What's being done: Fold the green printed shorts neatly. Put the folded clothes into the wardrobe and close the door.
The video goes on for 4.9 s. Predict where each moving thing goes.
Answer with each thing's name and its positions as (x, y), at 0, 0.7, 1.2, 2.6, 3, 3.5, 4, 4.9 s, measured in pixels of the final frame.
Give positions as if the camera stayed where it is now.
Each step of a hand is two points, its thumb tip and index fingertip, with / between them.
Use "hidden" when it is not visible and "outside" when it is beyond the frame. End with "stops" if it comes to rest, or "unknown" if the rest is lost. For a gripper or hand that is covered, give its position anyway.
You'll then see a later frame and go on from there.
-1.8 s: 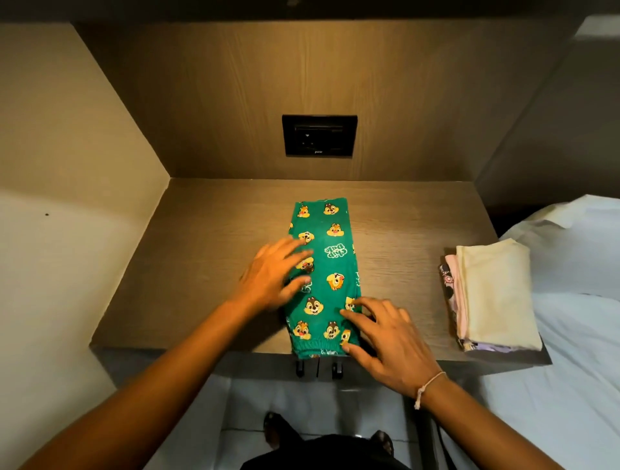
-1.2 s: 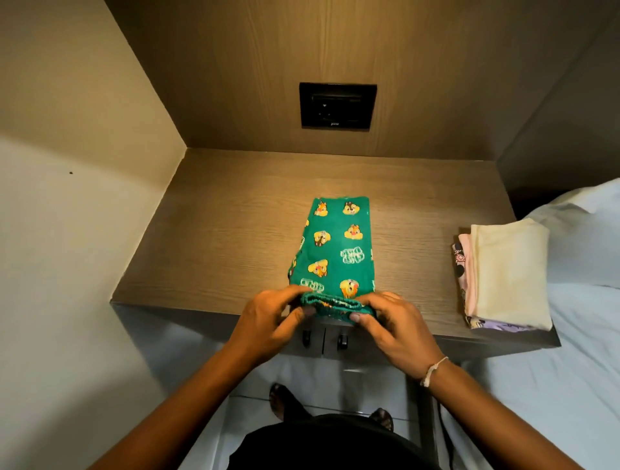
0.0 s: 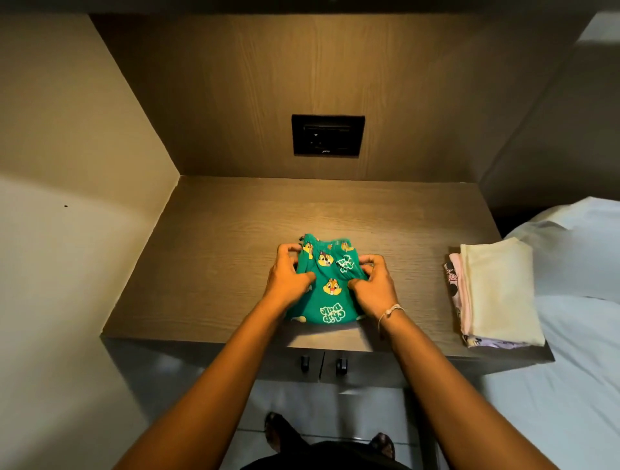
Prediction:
green printed shorts: (327, 281) (507, 280) (505, 290) (340, 275) (324, 276) (328, 296) hidden outside
stack of folded pastel clothes: (497, 294) (497, 294) (497, 294) (340, 335) (322, 337) (314, 394) hidden outside
left hand: (313, 277)/(303, 250) (476, 276)/(457, 217) (498, 292)/(488, 254) (323, 278)/(312, 257) (310, 281)/(296, 255) (303, 294)/(292, 254) unknown
right hand: (353, 284)/(356, 263) (545, 289)/(568, 246) (524, 288)/(534, 257) (354, 279)/(373, 257) (333, 279)/(354, 254) (341, 306)/(366, 259) unknown

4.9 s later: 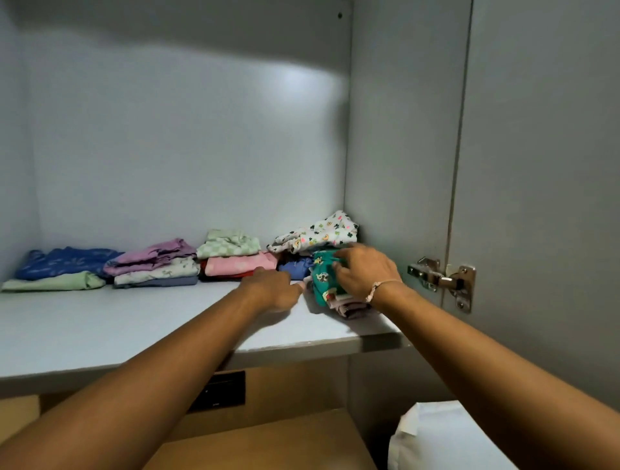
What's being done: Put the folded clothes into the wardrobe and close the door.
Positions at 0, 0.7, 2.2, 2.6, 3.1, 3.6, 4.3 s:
left hand: (302, 282)/(287, 275) (280, 296)/(267, 284) unknown
right hand: (336, 260)/(334, 253) (345, 271)/(345, 263) unknown

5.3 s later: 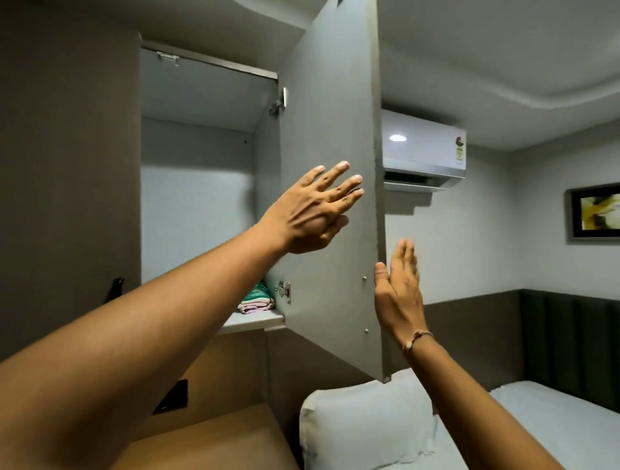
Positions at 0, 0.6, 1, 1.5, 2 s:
brown wardrobe door with black handle: (329, 184) (276, 192) (223, 195) (235, 210) (233, 213)
left hand: (343, 218)/(357, 190) (267, 229)/(282, 203) (132, 257)/(135, 231) (102, 295)/(94, 265) (103, 292)/(93, 262)
right hand: (380, 263)/(401, 239) (286, 282)/(287, 250) (184, 272)/(183, 247) (184, 277)/(182, 249) (179, 276)/(180, 246)

